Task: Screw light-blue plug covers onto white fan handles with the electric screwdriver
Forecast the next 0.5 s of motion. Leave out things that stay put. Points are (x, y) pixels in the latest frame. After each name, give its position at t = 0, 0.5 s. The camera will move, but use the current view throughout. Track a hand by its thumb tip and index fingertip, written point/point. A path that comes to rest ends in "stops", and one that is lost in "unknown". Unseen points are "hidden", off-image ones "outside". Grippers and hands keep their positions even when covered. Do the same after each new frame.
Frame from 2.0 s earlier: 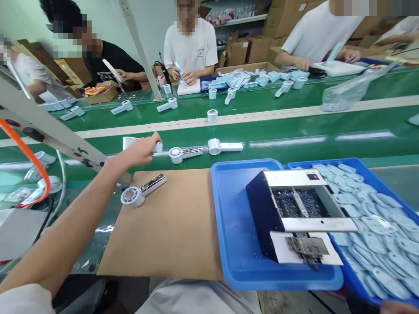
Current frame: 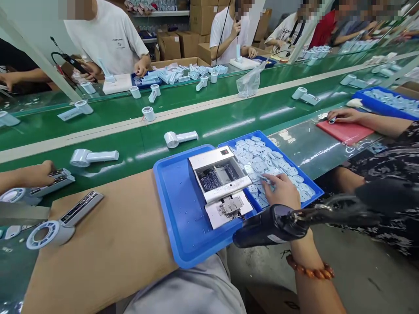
white handheld fan: (38, 188) (52, 170)
left hand: (77, 164)/(64, 173) (80, 155)/(60, 151)

